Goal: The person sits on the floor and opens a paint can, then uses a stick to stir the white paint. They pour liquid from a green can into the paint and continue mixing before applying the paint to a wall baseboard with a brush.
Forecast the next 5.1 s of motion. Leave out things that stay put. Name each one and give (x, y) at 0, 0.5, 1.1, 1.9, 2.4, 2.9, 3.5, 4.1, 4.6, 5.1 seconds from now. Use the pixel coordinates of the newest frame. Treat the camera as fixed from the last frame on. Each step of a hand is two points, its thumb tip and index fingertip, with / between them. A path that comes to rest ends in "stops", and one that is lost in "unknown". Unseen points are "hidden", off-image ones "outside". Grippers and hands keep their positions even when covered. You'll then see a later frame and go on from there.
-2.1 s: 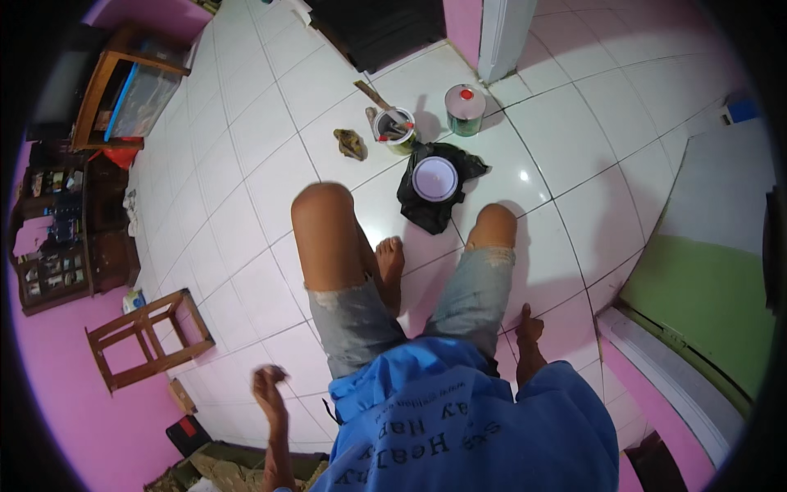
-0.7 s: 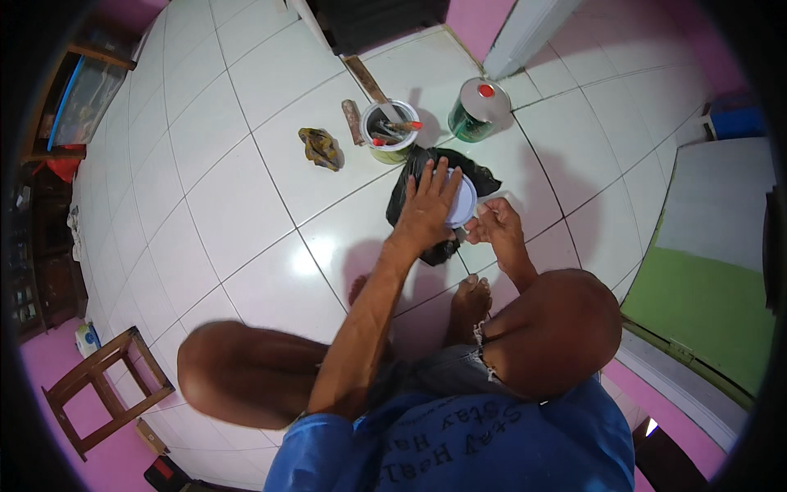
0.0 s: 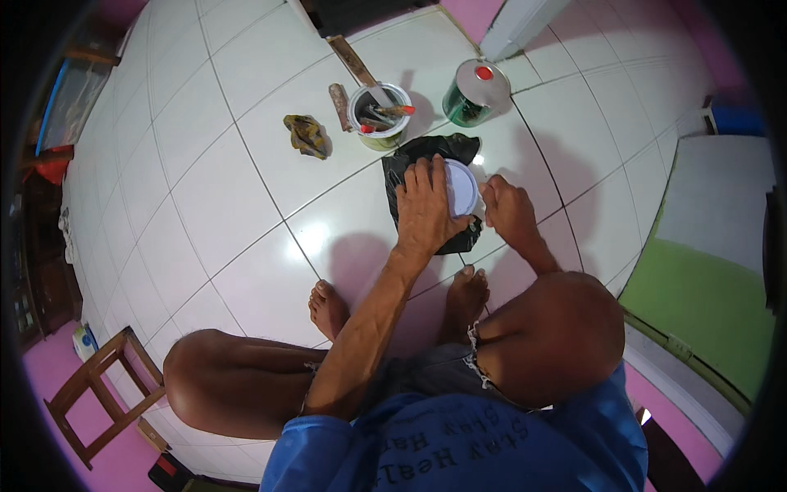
right hand: (479, 186)/(486, 194) (478, 193)/(484, 202) (477, 189)/(487, 205) (479, 183)/(492, 217) (482, 181)/(493, 210) (477, 195)/(485, 209) (478, 189)/(488, 194) (472, 181)/(472, 193) (472, 179)/(483, 188) (473, 179)/(473, 199)

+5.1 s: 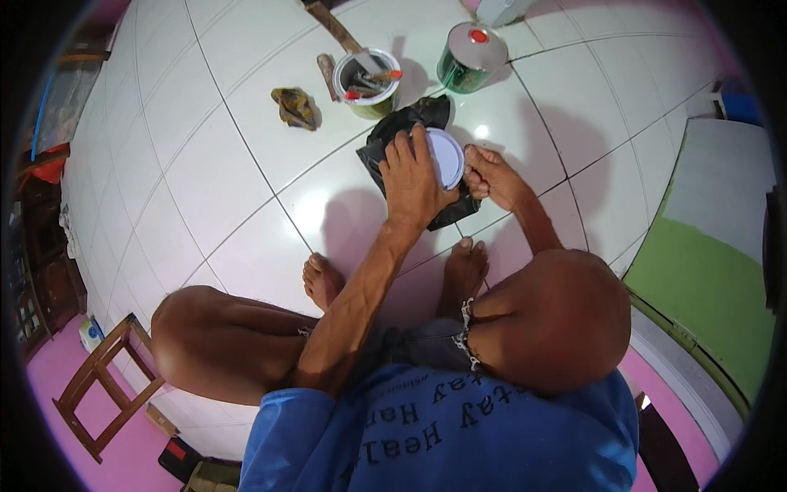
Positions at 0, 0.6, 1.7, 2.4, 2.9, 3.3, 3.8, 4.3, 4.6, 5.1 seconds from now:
white round paint can lid: (440, 159) (436, 155) (440, 147) (434, 157) (436, 153) (435, 154) (427, 153) (424, 155) (428, 150) (435, 146)
can of white paint: (434, 162) (430, 158) (429, 151) (427, 160) (430, 157) (428, 157) (422, 157) (417, 160) (421, 155) (426, 153)
small silver coin: (465, 156) (464, 156) hidden (457, 165) (460, 165) (460, 161) (455, 163) (448, 167) (452, 161) hidden
left hand: (448, 186)/(418, 123) (440, 194)/(412, 122) (462, 172)/(422, 117) (427, 196)/(417, 118) (439, 193)/(414, 118) (436, 196)/(410, 122) (432, 196)/(398, 122) (423, 196)/(404, 123) (430, 193)/(408, 125) (458, 160)/(411, 131)
right hand: (468, 145)/(468, 166) (462, 147)/(463, 168) (471, 150)/(453, 165) (454, 162)/(458, 180) (466, 154)/(460, 182) (460, 159)/(459, 176) (460, 152)/(457, 181) (446, 160)/(444, 189) (459, 159)/(451, 186) (477, 148)/(451, 139)

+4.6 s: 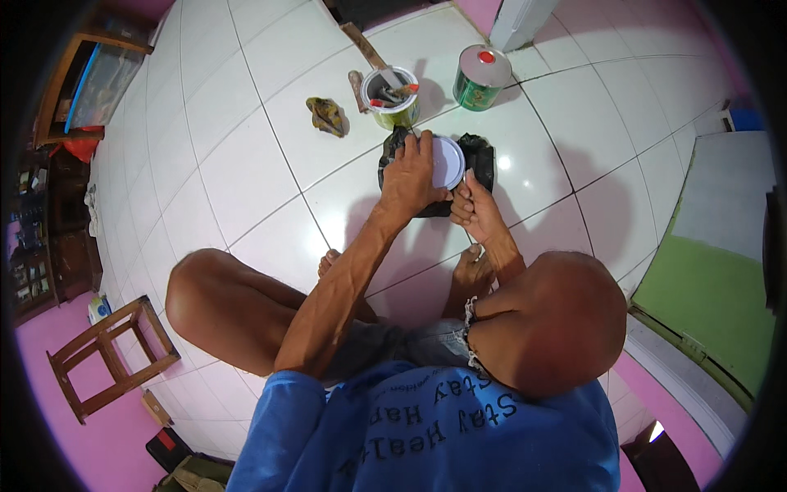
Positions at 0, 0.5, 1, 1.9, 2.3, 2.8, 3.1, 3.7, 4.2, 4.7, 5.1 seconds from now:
left hand: (444, 202)/(428, 138) (472, 173)/(430, 144) (465, 176)/(424, 140) (456, 208)/(425, 142) (460, 206)/(432, 140) (443, 207)/(425, 136) (443, 209)/(435, 138) (458, 211)/(432, 142) (461, 207)/(431, 143) (466, 199)/(434, 144) (446, 209)/(442, 140)
right hand: (473, 173)/(464, 198) (489, 163)/(467, 156) (483, 164)/(463, 171) (477, 176)/(474, 199) (479, 175)/(479, 202) (475, 173)/(473, 192) (471, 180)/(471, 194) (475, 169)/(479, 190) (473, 173)/(480, 191) (478, 171)/(467, 194) (477, 175)/(475, 195)

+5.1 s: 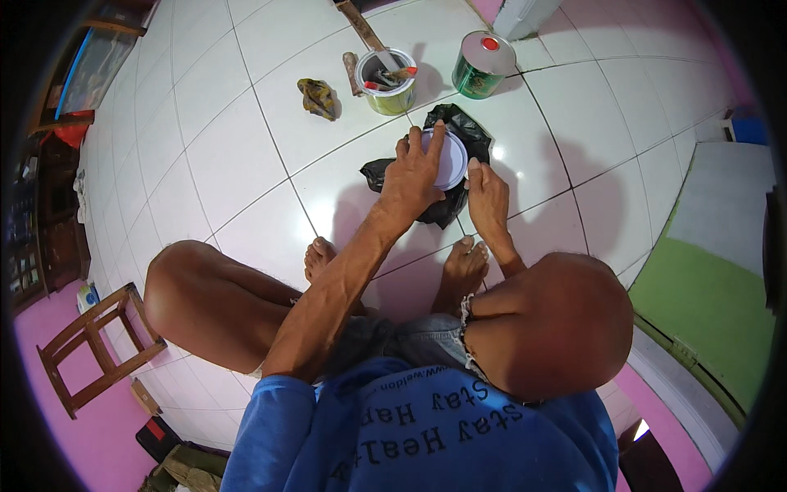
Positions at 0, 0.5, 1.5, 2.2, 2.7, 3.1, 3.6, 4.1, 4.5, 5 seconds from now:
white round paint can lid: (444, 160) (445, 159) (424, 157) (356, 147) (448, 19) (434, 31) (429, 35) stops
small silver coin: (471, 164) (470, 166) hidden hidden hidden hidden hidden (503, 171) (457, 204) (429, 238)
left hand: (438, 195)/(437, 123) (442, 197)/(433, 125) (442, 184)/(409, 123) (305, 139)/(372, 119) (404, 4)/(444, 3) (398, 16)/(417, 30) (389, 20)/(410, 39) (395, 121)/(406, 129) (461, 205)/(460, 195) (423, 235)/(424, 231)
right hand: (472, 161)/(468, 181) (474, 162)/(466, 183) (471, 155)/(457, 178) (497, 170)/(486, 186) (536, 174)/(522, 187) (529, 196)/(510, 201) (514, 201)/(503, 202) (514, 170)/(504, 167) (462, 201)/(458, 201) (428, 239)/(432, 239)

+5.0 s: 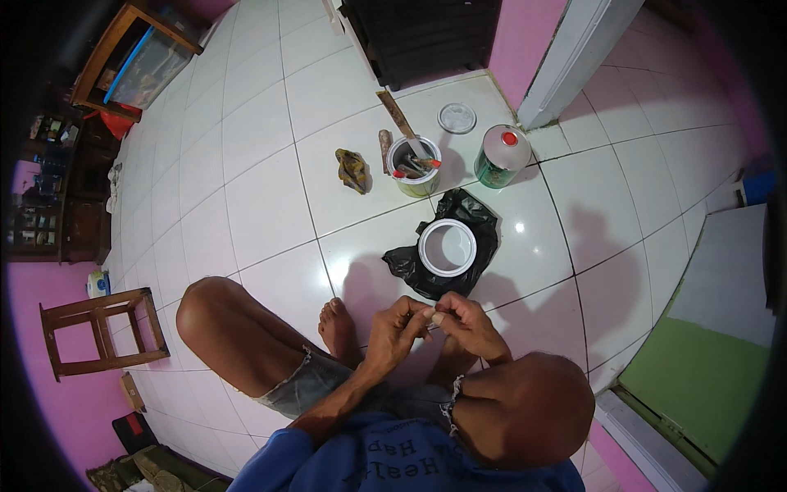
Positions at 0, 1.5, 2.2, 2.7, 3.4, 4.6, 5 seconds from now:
stained yellow rag: (352, 171) (352, 171) (352, 171) (354, 213) (357, 259) (316, 205) (316, 205)
left hand: (428, 313)/(429, 309) (225, 356)/(228, 362) (366, 248)/(365, 253) (350, 212)/(343, 200) (349, 250)/(359, 250) (339, 314)/(339, 305) (356, 360)/(356, 354)
right hand: (432, 317)/(436, 317) (509, 232)/(497, 233) (369, 260)/(376, 261) (371, 237)/(380, 240) (358, 268)/(363, 261) (426, 232)/(427, 232) (491, 189)/(529, 149)

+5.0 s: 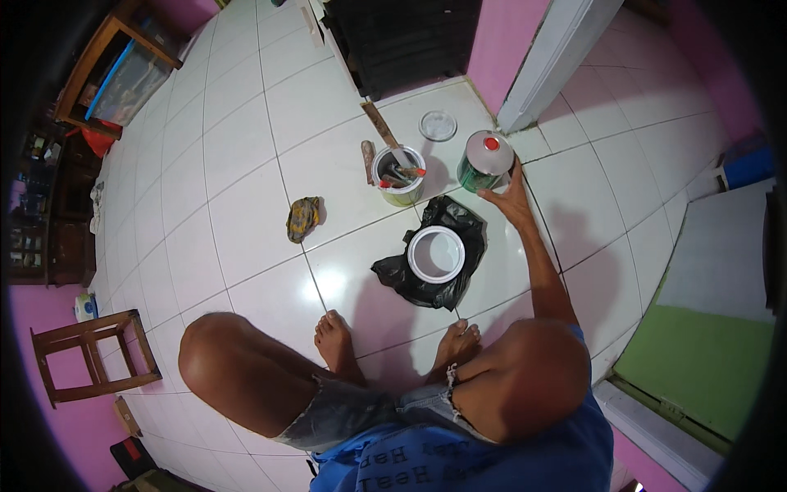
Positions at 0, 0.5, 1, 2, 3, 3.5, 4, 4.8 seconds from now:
green can with red spout: (486, 162) (491, 158) (497, 278) (489, 287) (493, 288) (493, 289) (490, 286) (479, 286)
left hand: (353, 371)/(351, 365) (363, 380)/(362, 374) (377, 385)/(376, 377) (379, 384)/(380, 377) (378, 390)/(379, 383) (377, 392)/(378, 385) (372, 395)/(374, 387) (343, 320)/(346, 313)
right hand: (476, 193)/(511, 153) (476, 177)/(510, 147) (506, 309)/(506, 245) (489, 295)/(488, 254) (488, 292)/(492, 255) (485, 290)/(490, 254) (482, 290)/(489, 254) (485, 309)/(486, 250)

